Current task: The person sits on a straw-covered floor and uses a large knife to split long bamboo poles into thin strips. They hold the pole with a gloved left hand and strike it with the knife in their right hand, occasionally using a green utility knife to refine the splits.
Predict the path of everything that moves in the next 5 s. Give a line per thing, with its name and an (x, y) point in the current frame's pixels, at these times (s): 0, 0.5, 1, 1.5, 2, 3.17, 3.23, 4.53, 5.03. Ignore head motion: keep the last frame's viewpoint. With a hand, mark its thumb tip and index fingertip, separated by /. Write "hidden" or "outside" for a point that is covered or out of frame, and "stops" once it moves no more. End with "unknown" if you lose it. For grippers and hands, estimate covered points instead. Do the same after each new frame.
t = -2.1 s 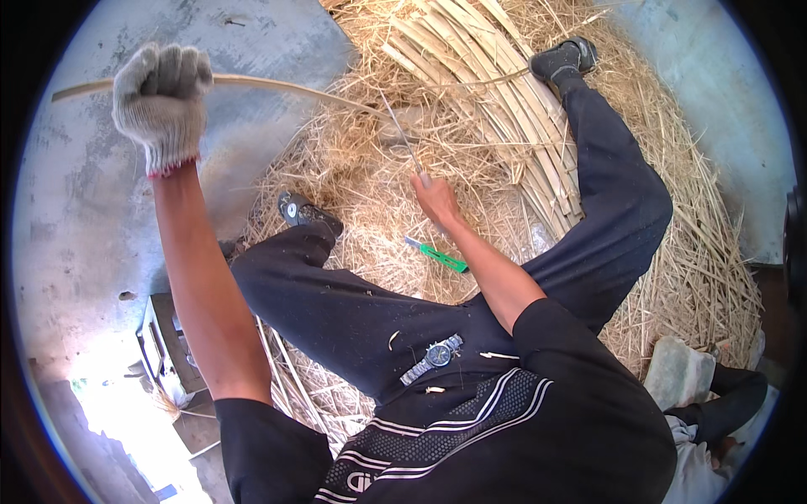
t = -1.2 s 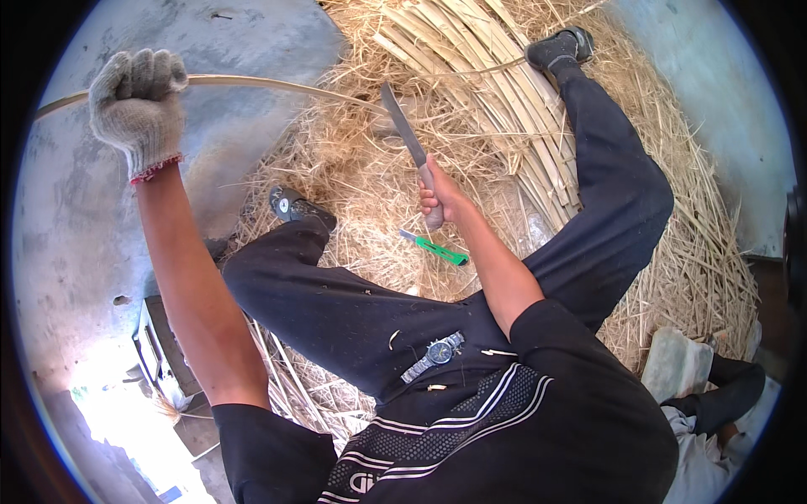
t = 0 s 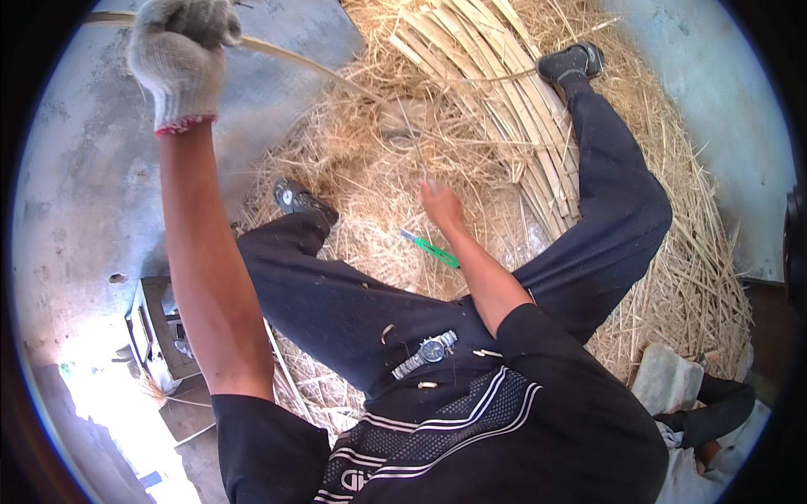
long thin bamboo strip: (284, 54) (327, 34) (311, 41) (304, 38) (314, 41) (244, 96) (246, 91) (254, 84) (253, 94)
large steel knife: (422, 164) (422, 150) (426, 168) (415, 141) (430, 163) (410, 167) (416, 164) (413, 153) (418, 164)
left hand: outside/(165, 39) outside outside outside outside (125, 99)/(126, 121) (133, 88)/(136, 109) (165, 64)/(160, 105) (152, 93)/(152, 121)
right hand: (415, 176)/(425, 189) (424, 160)/(434, 189) (425, 174)/(434, 200) (416, 152)/(424, 181) (435, 177)/(432, 205) (404, 166)/(414, 193) (420, 176)/(426, 203) stops

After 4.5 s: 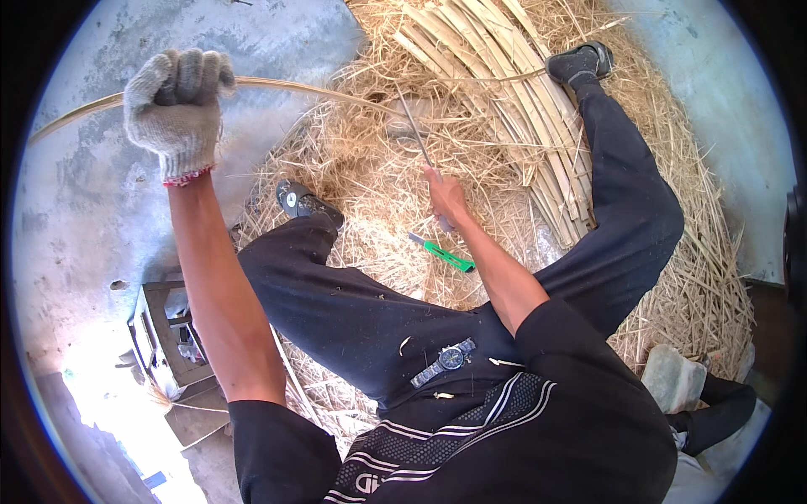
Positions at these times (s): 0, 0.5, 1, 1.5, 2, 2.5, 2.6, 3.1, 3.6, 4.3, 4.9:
long thin bamboo strip: (262, 83) (261, 93) (274, 86) (268, 96) (246, 102) (237, 107) (239, 106) (252, 88) (239, 100) (235, 123) (234, 215)
large steel knife: (425, 154) (429, 165) (429, 153) (438, 161) (444, 170) (417, 166) (419, 166) (423, 159) (412, 151) (442, 178) (446, 183)
left hand: (161, 62)/(157, 108) (148, 95)/(148, 125) (151, 92)/(156, 111) (147, 107)/(154, 126) (148, 83)/(160, 104) (146, 80)/(168, 98) (147, 74)/(171, 95) (151, 57)/(170, 76) (143, 77)/(160, 94) (127, 118)/(147, 129) (63, 326)/(83, 335)
right hand: (425, 168)/(432, 197) (428, 174)/(435, 200) (430, 165)/(438, 195) (434, 173)/(442, 197) (442, 186)/(444, 205) (412, 166)/(423, 185) (415, 164)/(422, 185) (420, 170)/(429, 187) (414, 171)/(424, 192) (442, 190)/(452, 201) (449, 100)/(435, 105)

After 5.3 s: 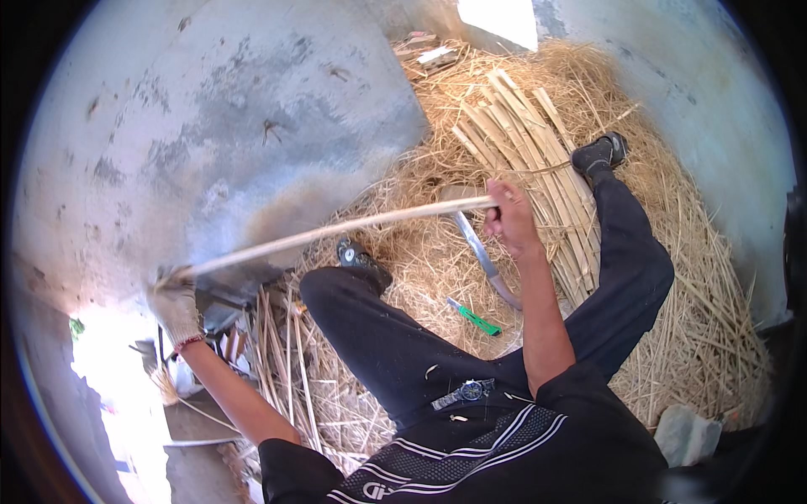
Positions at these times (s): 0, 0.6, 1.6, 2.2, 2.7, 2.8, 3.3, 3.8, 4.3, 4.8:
long thin bamboo strip: (328, 231) (353, 256) (375, 284) (373, 297) (413, 305) (411, 312) (394, 319) (407, 341) (403, 350) (420, 349)
green utility knife: (475, 319) (475, 319) (475, 318) (466, 284) (388, 282) (375, 294) (398, 334) (433, 219) (436, 263) (456, 305)
left hand: (143, 276)/(168, 285) (357, 279)/(324, 250) (379, 306)/(389, 295) (387, 332)/(387, 323) (398, 340)/(430, 327) (400, 350)/(431, 339) (396, 348)/(416, 343) (411, 355)/(431, 357) (397, 363)/(420, 378) (420, 366)/(439, 377)
right hand: (489, 183)/(483, 196) (513, 174)/(509, 191) (481, 324)/(486, 314) (463, 278)/(471, 285) (407, 279)/(403, 282) (406, 287)/(395, 294) (429, 327)/(437, 305) (450, 220)/(478, 199) (461, 256)/(479, 274) (470, 310)/(493, 293)

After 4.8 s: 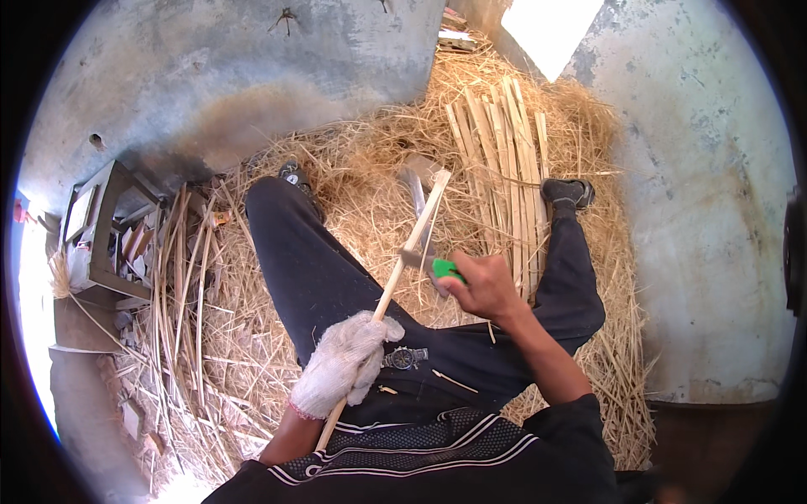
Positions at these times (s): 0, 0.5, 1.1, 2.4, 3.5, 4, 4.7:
long thin bamboo strip: (383, 304) (403, 311) (379, 307) (375, 314) (379, 315) (380, 298) (377, 279)
green utility knife: (445, 268) (474, 209) (442, 269) (435, 267) (421, 279) (426, 302) (462, 276)
left hand: (381, 323)/(394, 340) (398, 349)/(402, 356) (380, 326)/(390, 319) (358, 320)/(384, 336) (374, 311)/(390, 334) (368, 297)/(387, 323) (376, 305)/(384, 304)
right hand: (436, 280)/(460, 271) (455, 220)/(485, 222) (431, 282)/(446, 278) (409, 277)/(450, 263) (413, 283)/(427, 293) (412, 315)/(423, 297) (446, 289)/(448, 283)

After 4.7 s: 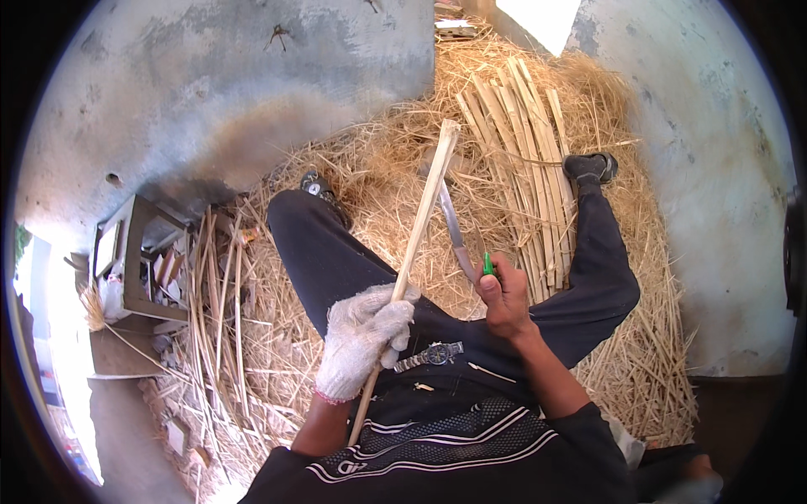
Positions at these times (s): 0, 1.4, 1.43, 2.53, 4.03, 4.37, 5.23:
long thin bamboo strip: (402, 277) (338, 220) (335, 221) (390, 264) (418, 302) (417, 314) (412, 305)
green utility knife: (488, 266) (530, 225) (526, 225) (564, 206) (448, 259) (446, 286) (449, 294)
left hand: (404, 304)/(412, 302) (334, 235)/(350, 203) (333, 235)/(348, 204) (390, 271)/(382, 272) (422, 310)/(431, 302) (421, 318)/(430, 314) (408, 310)/(423, 302)
right hand: (473, 280)/(475, 273) (552, 208)/(485, 247) (542, 211)/(480, 249) (551, 207)/(535, 200) (440, 271)/(471, 262) (447, 295)/(462, 303) (436, 308)/(458, 295)

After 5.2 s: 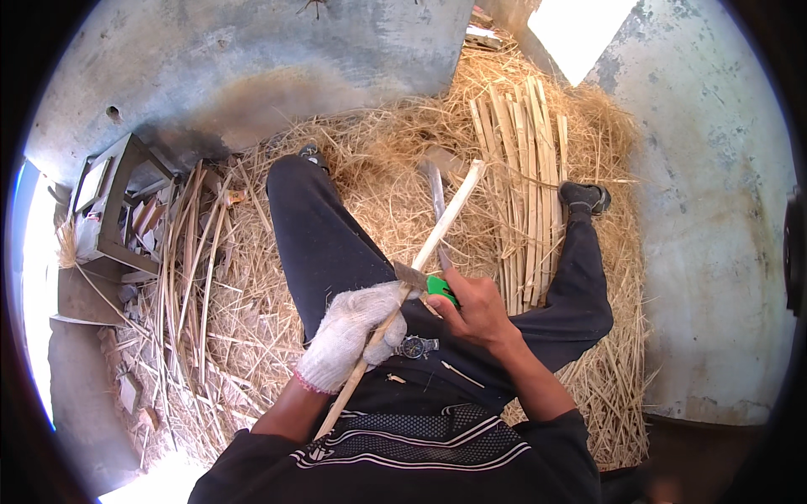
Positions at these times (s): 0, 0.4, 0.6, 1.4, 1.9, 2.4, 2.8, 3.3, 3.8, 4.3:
long thin bamboo strip: (403, 292) (401, 292) (405, 288) (408, 298) (387, 274) (410, 274) (406, 271) (405, 274) (409, 285) (412, 289)
green utility knife: (439, 289) (442, 262) (444, 252) (448, 258) (440, 283) (445, 273) (429, 282) (441, 229) (440, 282) (455, 237)
left hand: (400, 297)/(413, 292) (400, 291)/(411, 290) (403, 291)/(415, 292) (402, 298)/(420, 311) (394, 285)/(395, 270) (395, 306)/(409, 319) (399, 303)/(411, 305) (402, 301)/(413, 303) (380, 308)/(409, 327) (395, 309)/(417, 328)
right hand: (425, 300)/(447, 292) (422, 272)/(450, 271) (427, 252)/(446, 259) (439, 263)/(458, 258) (421, 288)/(421, 297) (418, 279)/(407, 272) (412, 294)/(439, 288) (431, 238)/(442, 251) (425, 293)/(450, 285) (443, 244)/(461, 250)

